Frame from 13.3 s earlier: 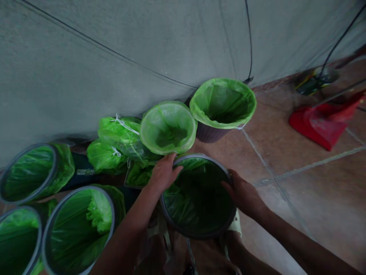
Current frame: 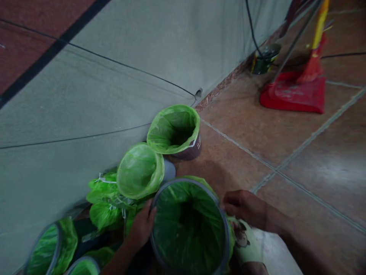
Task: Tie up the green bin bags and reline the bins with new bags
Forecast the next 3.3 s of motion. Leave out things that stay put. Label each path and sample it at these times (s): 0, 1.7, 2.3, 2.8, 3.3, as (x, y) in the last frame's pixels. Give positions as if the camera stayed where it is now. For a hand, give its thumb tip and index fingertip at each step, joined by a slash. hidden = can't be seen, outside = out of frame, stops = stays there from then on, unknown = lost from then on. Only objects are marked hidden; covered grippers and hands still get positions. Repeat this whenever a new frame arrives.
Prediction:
blue bin with grey rim and green liner: (190, 227) (214, 213) (224, 209) (242, 114) (219, 104)
right hand: (219, 204)/(225, 211) (226, 167)/(224, 163) (255, 219)/(253, 205) (253, 129)/(251, 138) (227, 107)/(226, 113)

